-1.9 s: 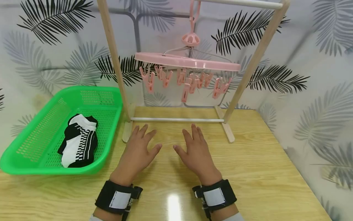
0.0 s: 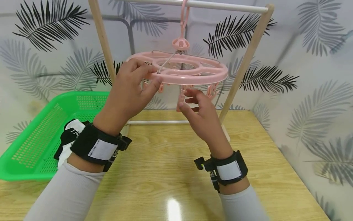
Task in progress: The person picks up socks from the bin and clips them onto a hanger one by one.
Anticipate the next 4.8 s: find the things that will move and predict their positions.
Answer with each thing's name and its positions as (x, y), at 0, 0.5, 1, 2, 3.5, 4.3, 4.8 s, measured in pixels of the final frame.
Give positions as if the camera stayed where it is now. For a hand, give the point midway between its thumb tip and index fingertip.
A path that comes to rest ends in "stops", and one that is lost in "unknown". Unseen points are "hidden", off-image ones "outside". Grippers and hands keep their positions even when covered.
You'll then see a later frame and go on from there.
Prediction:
black and white patterned sock: (70, 136) (70, 136) (70, 136) (70, 136) (85, 140) (142, 135) (167, 142)
left hand: (161, 78) (160, 85) (157, 90) (112, 82) (92, 118) (136, 117) (166, 127)
right hand: (183, 97) (176, 101) (178, 104) (176, 107) (178, 107) stops

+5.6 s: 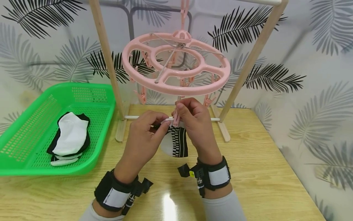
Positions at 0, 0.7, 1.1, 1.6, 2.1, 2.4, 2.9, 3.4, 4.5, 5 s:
black and white patterned sock: (175, 140) (180, 136) (182, 137) (183, 138) (160, 128) stops
left hand: (171, 121) (150, 103) (165, 86) (179, 88) (173, 89) (167, 88) (160, 86) (153, 86) (147, 82) (118, 82)
right hand: (177, 106) (180, 102) (180, 102) (177, 104) (180, 105) (204, 103) (206, 97) (193, 105) (189, 111) (189, 112)

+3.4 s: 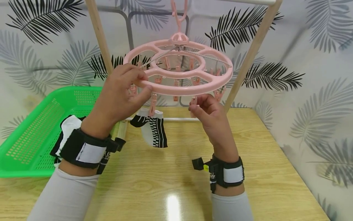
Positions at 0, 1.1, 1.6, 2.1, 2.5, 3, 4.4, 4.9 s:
plain white sock: (69, 129) (69, 129) (69, 129) (69, 129) (79, 135) (81, 134) (84, 134) (98, 128)
left hand: (151, 87) (145, 84) (117, 84) unknown
right hand: (191, 105) (186, 111) stops

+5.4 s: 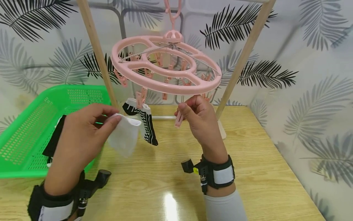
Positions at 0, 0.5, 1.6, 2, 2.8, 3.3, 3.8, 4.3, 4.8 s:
plain white sock: (125, 135) (165, 143) (174, 142) (175, 138) (178, 139) (170, 139) (139, 121) stops
left hand: (126, 115) (166, 124) (173, 120) (171, 119) (180, 93) (171, 90) (163, 89) (157, 95) (152, 96)
right hand: (182, 108) (180, 108) (180, 108) (178, 107) (176, 107) (169, 107) (178, 104) (202, 96) (186, 103)

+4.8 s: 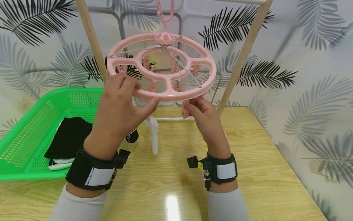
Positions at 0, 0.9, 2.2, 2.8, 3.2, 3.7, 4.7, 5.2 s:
plain black sock: (70, 138) (70, 138) (70, 138) (70, 138) (67, 136) (66, 136) (41, 117) (64, 123)
left hand: (151, 97) (145, 90) (97, 96) (78, 127) (77, 122) (75, 122) (56, 98) (99, 101)
right hand: (185, 104) (180, 110) (174, 110) stops

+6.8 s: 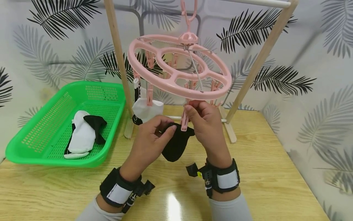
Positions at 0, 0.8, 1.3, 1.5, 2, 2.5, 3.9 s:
plain black sock: (176, 142) (173, 143) (174, 140) (174, 139) (171, 138) (167, 141) (169, 130)
left hand: (177, 125) (175, 124) (170, 121) (171, 114) (182, 94) (177, 94) (166, 93)
right hand: (185, 109) (183, 112) (182, 109) (182, 109) (180, 110) (176, 110) (212, 102)

